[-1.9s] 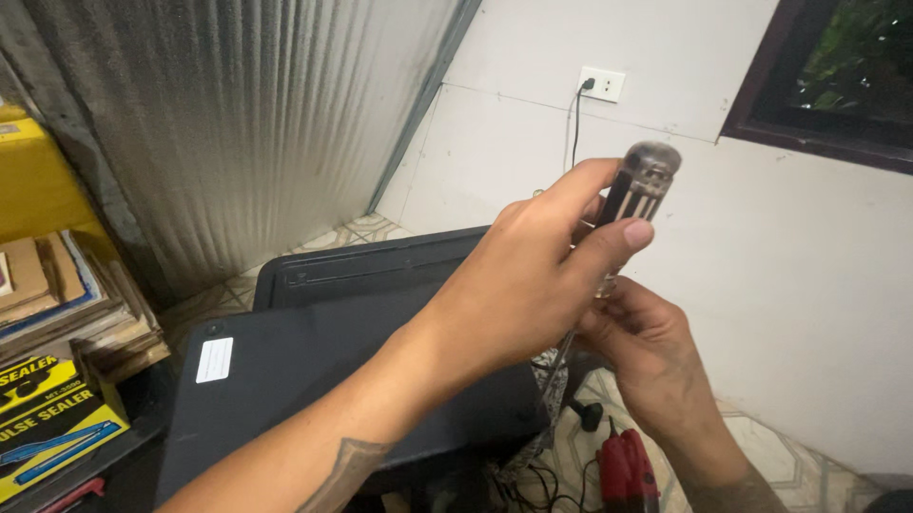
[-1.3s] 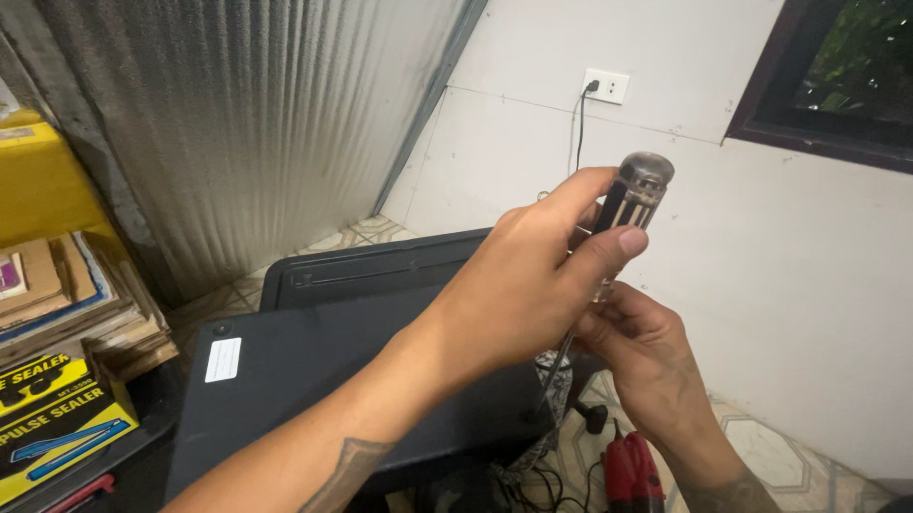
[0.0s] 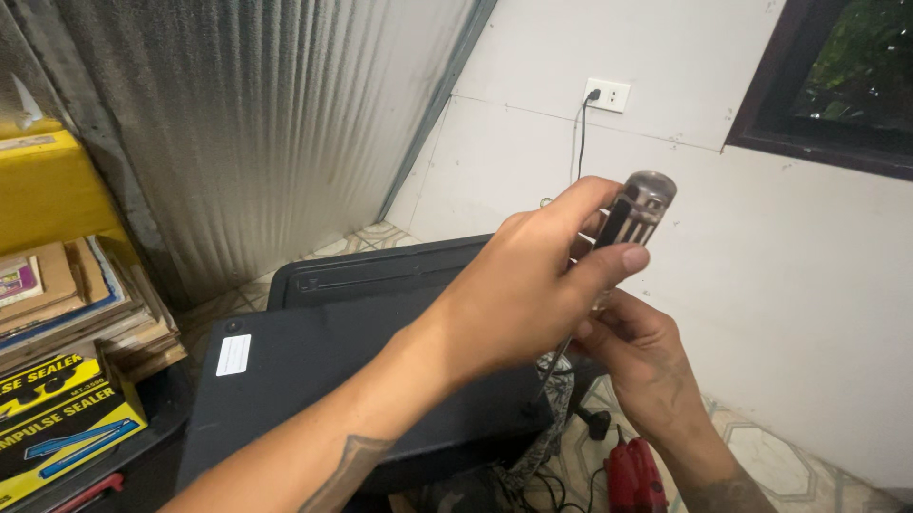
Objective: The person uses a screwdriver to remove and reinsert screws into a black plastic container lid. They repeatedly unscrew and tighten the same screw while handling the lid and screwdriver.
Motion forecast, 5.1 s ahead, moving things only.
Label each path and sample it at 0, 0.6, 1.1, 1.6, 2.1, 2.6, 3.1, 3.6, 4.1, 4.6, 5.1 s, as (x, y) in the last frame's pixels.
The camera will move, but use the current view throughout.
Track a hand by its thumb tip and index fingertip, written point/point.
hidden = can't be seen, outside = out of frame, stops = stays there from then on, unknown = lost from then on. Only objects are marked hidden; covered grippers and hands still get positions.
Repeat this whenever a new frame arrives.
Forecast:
screwdriver with clear and black handle: (613, 262) (624, 267) (610, 265) (611, 270) (620, 261) (629, 260) (635, 251) (648, 262) (667, 259) (678, 255) (664, 251)
left hand: (645, 254)/(633, 223) (657, 268)/(641, 245) (660, 257)/(649, 225) (692, 234)/(693, 167) (674, 245)/(697, 160) (693, 271)/(664, 196) (683, 264)/(675, 203) (722, 279)/(720, 213) (703, 286)/(722, 217) (698, 268)/(763, 190) (731, 265)/(747, 182)
right hand: (579, 316)/(563, 308) (581, 326)/(571, 313) (583, 321)/(579, 296) (571, 322)/(567, 307) (584, 307)/(593, 276) (602, 312)/(598, 299) (607, 312)/(604, 280) (625, 332)/(619, 292) (624, 311)/(617, 283) (636, 299)/(635, 272) (620, 320)/(624, 302)

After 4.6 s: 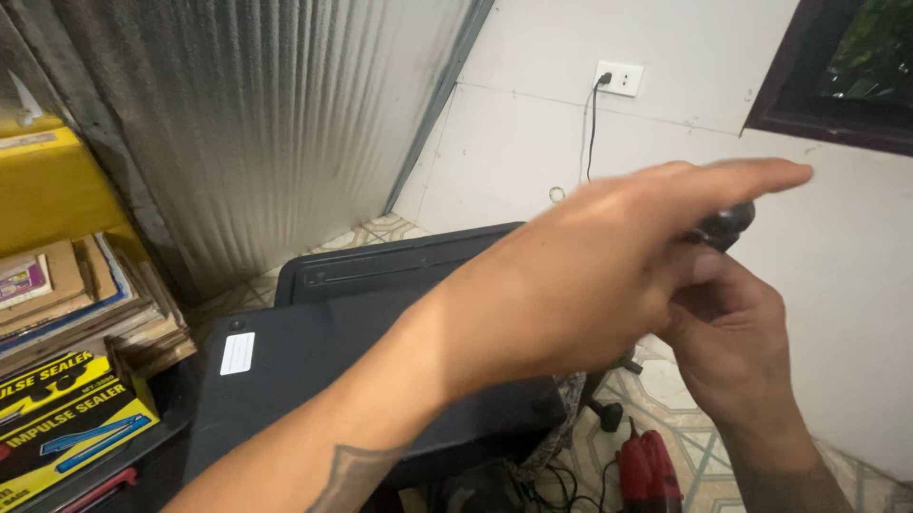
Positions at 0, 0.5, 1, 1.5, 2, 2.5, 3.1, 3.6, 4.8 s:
screwdriver with clear and black handle: (693, 249) (678, 245) (682, 253) (669, 259) (654, 255) (657, 245) (659, 251) (668, 241) (654, 247)
left hand: (719, 265)/(794, 177) (756, 261)/(777, 169) (745, 274)/(708, 192) (714, 234)/(727, 174) (685, 222)/(731, 159) (694, 224)/(720, 161) (689, 223)/(723, 161) (702, 213)/(733, 145) (731, 238)/(744, 164)
right hand: (647, 295)/(646, 266) (629, 317)/(634, 298) (628, 316)/(640, 273) (647, 301)/(633, 258) (631, 287)/(622, 235) (616, 298)/(617, 241) (621, 300)/(619, 238) (626, 291)/(623, 243) (639, 296)/(618, 275)

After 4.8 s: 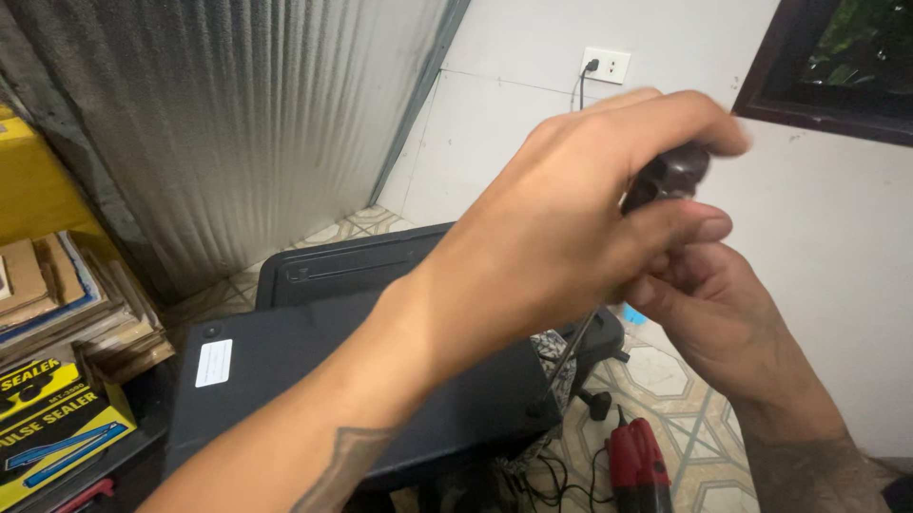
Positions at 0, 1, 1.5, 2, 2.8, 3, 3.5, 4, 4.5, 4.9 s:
screwdriver with clear and black handle: (642, 235) (675, 231) (652, 231) (643, 245) (636, 224) (640, 236) (628, 233) (643, 242) (647, 239) (701, 199)
left hand: (721, 224)/(735, 148) (732, 240)/(740, 144) (691, 238)/(743, 156) (694, 232)/(749, 157) (709, 220)/(708, 130) (691, 210)/(710, 127) (588, 195)/(579, 141) (538, 408)/(549, 389) (542, 409)/(546, 402) (553, 396)/(545, 385)
right hand: (627, 285)/(605, 264) (649, 274)/(620, 253) (617, 296)/(601, 253) (627, 273)/(624, 227) (603, 297)/(609, 231) (620, 281)/(612, 210) (621, 280)/(614, 226) (652, 278)/(627, 218) (641, 263)/(636, 223) (715, 215)/(685, 184)

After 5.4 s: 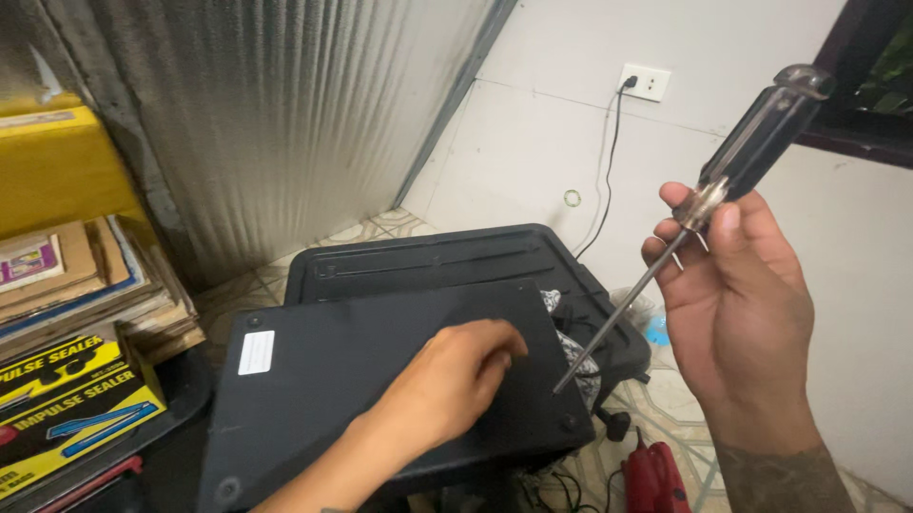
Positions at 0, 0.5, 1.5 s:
screwdriver with clear and black handle: (710, 192) (807, 172) (795, 191)
left hand: (509, 362)/(521, 352) (568, 416)/(577, 417) (558, 424)/(581, 410)
right hand: (734, 206)/(707, 187) (829, 194)/(799, 177) (810, 213)/(784, 190)

